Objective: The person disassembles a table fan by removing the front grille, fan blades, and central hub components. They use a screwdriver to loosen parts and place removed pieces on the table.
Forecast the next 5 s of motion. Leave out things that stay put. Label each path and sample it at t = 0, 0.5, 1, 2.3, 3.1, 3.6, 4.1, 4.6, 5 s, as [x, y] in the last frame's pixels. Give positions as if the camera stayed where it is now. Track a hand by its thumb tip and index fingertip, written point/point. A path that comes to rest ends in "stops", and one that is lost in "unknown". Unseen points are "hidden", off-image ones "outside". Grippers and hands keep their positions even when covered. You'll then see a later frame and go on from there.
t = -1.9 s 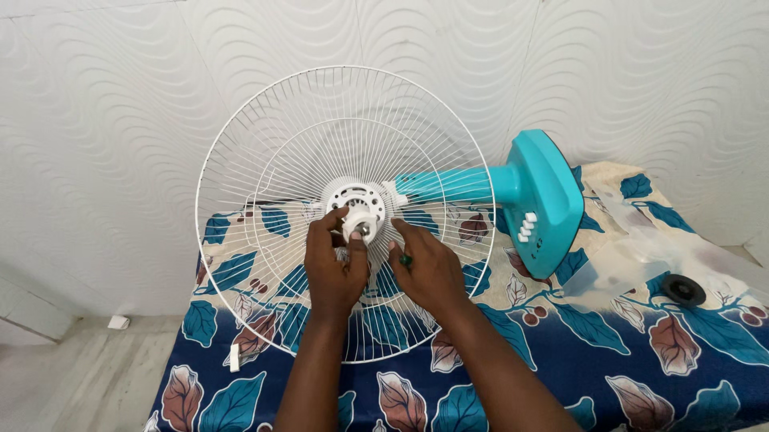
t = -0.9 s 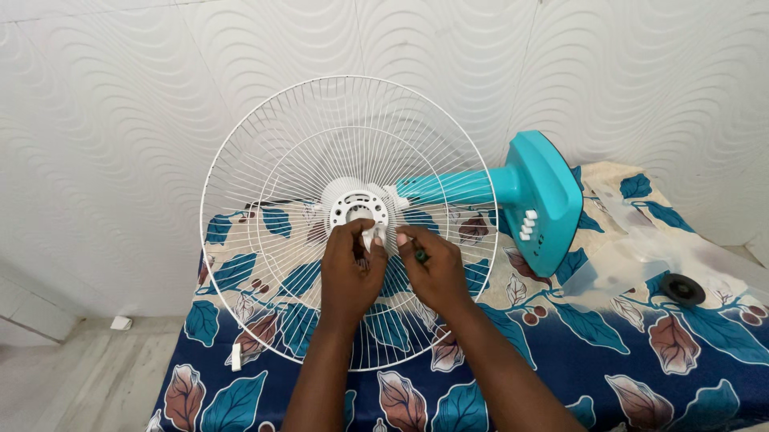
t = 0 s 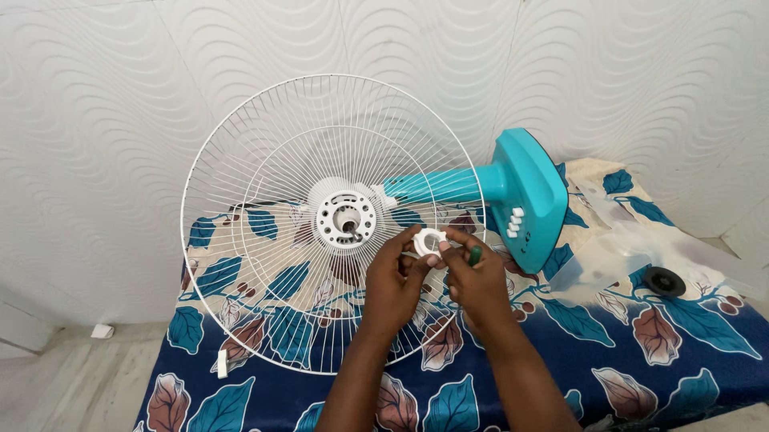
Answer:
white plastic locking ring: [430, 242] [492, 258] [538, 272] [644, 291] [658, 308] stops
white wire fan grille: [345, 220] [345, 220] [345, 220] [345, 220] [345, 220] [350, 215] [352, 212] [346, 226] [349, 238]
green-handled screwdriver: [473, 256] [541, 269] [585, 283] [690, 310] [632, 287] [496, 256] [490, 256] [494, 258] [495, 260]
left hand: [435, 260]/[420, 229] [482, 268]/[478, 263] [531, 281]/[524, 278] [571, 318]/[567, 294] [546, 301]/[545, 290] [381, 237]/[373, 237] [375, 230]/[361, 233] [362, 228]/[350, 233] [359, 238]/[352, 243]
right hand: [443, 247]/[442, 230] [508, 252]/[499, 249] [557, 277]/[541, 260] [656, 296]/[659, 295] [610, 263]/[609, 270] [476, 249]/[483, 249] [468, 255]/[462, 243] [468, 260]/[460, 247] [469, 267]/[460, 252]

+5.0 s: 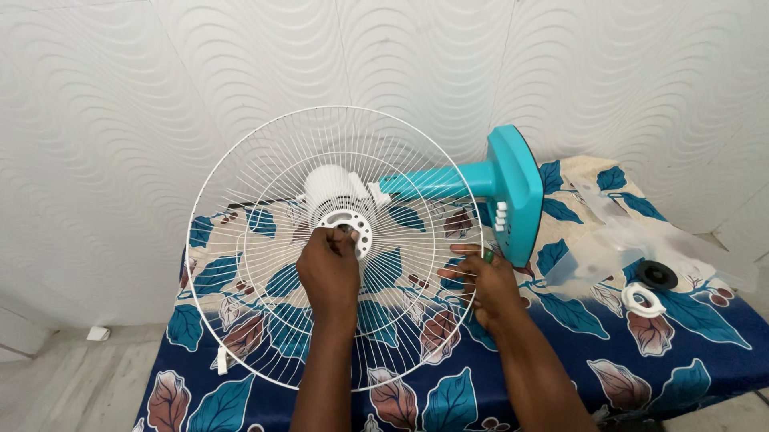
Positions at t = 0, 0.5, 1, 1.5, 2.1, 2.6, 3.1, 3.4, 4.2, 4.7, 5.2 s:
white wire fan grille: [344, 236] [342, 242] [355, 216] [418, 190] [567, 173] [672, 188] [675, 211] [654, 225] [647, 220] [629, 216] [629, 216]
green-handled screwdriver: [488, 256] [489, 254] [511, 250] [618, 247] hidden hidden hidden hidden outside [612, 291] [391, 226]
left hand: [353, 236]/[346, 241] [317, 233]/[308, 238] [251, 244]/[223, 239] [266, 240]/[263, 219] [466, 239]/[460, 204] [584, 238]/[558, 208] [541, 248]/[539, 245] [473, 236]/[473, 237] [373, 241]/[386, 254] [339, 229]/[359, 240] [343, 221]/[359, 228]
right hand: [463, 263]/[453, 248] [464, 263]/[454, 249] [484, 251]/[473, 237] [579, 233]/[562, 225] [715, 279]/[678, 267] outside outside/[767, 321] [755, 314]/[751, 324] [767, 304]/[764, 323] [597, 256]/[587, 272] [387, 201]/[385, 222]

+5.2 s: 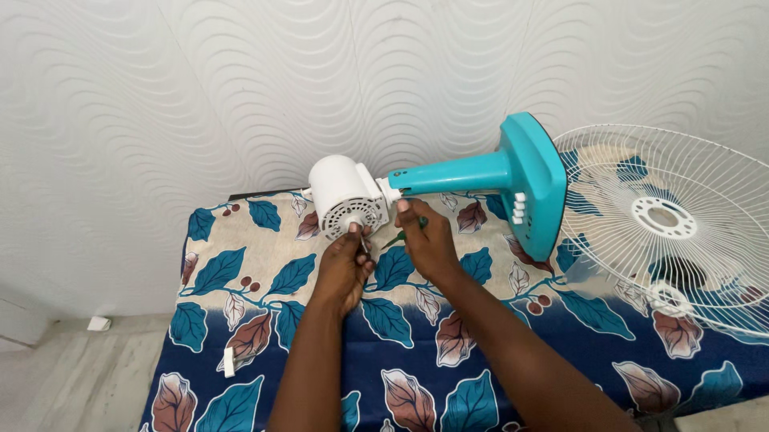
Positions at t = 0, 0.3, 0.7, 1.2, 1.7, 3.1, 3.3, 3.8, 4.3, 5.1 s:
green-handled screwdriver: [406, 232] [397, 239] [392, 240] [385, 241] [379, 246] [380, 238] [381, 238] [385, 237] [378, 247] [377, 253]
teal and white fan body: [463, 174] [453, 176] [447, 179] [432, 179] stops
left hand: [354, 225]/[370, 233] [351, 229]/[361, 234] [342, 231]/[350, 232] [330, 236]/[343, 238] [332, 237]/[345, 239] [325, 233]/[352, 234] [318, 233]/[353, 235] [325, 250]/[350, 245] [313, 250]/[312, 253] [341, 261]/[336, 264]
right hand: [403, 205]/[399, 227] [387, 229]/[389, 235] [382, 238]/[385, 233] [376, 244]/[382, 237] [370, 247]/[378, 239] [371, 241]/[375, 232] [371, 241]/[376, 232] [377, 236]/[382, 231] [374, 252]/[375, 243] [379, 254]/[380, 249]

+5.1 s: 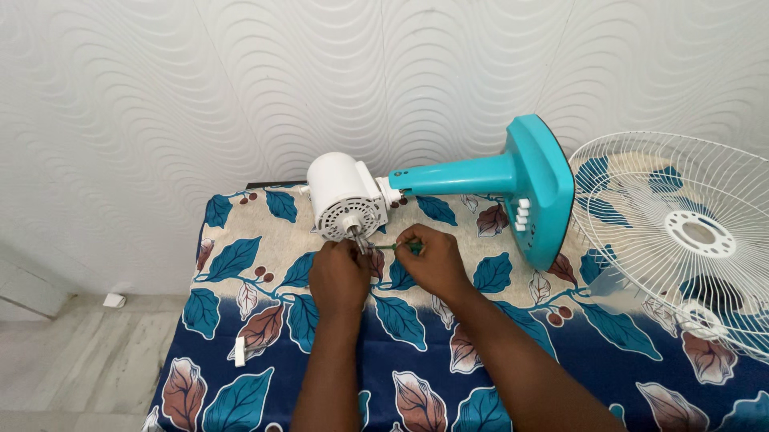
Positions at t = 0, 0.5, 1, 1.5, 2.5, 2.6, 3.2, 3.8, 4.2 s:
green-handled screwdriver: [398, 246] [400, 246] [400, 244] [395, 249] [352, 267] [349, 266] [356, 265] stops
left hand: [360, 252]/[355, 254] [306, 304]/[300, 302] [297, 294]/[289, 291] [317, 228]/[314, 234] [346, 247]/[359, 250] [348, 244]/[358, 249] [348, 239]/[359, 253] [349, 238]/[360, 246] [347, 238]/[357, 243]
right hand: [400, 247]/[400, 242] [398, 247]/[398, 243] [397, 246]/[397, 239] [389, 255]/[398, 248] [373, 267]/[381, 266] [373, 267]/[382, 268] [369, 273]/[379, 273] [360, 289]/[371, 272] [359, 288]/[374, 274]

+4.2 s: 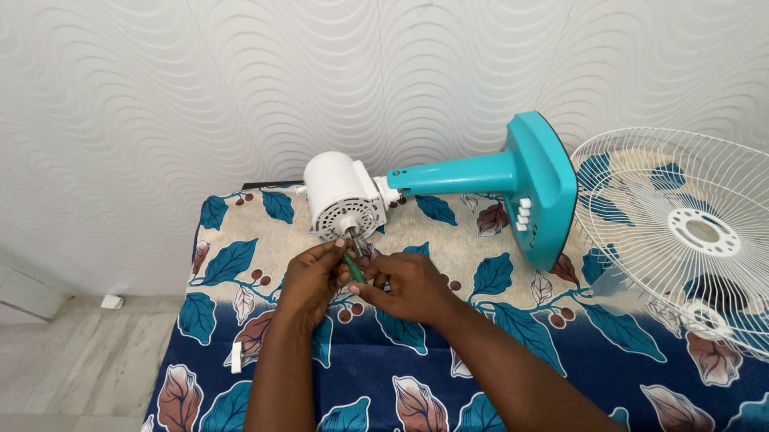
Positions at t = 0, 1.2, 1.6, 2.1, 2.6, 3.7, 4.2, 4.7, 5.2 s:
left hand: [342, 242]/[352, 247] [348, 246]/[355, 261] [347, 246]/[353, 263] [344, 246]/[351, 261] [343, 252]/[355, 258] [341, 237]/[351, 246] [338, 240]/[352, 243] [335, 241]/[352, 239] [337, 240]/[347, 244]
right hand: [354, 294]/[369, 279] [355, 282]/[370, 284] [363, 249]/[360, 270] [356, 243]/[364, 271] [357, 249]/[362, 270] [365, 235]/[362, 256] [362, 238]/[361, 258] [357, 260]/[367, 251] [348, 263]/[369, 248]

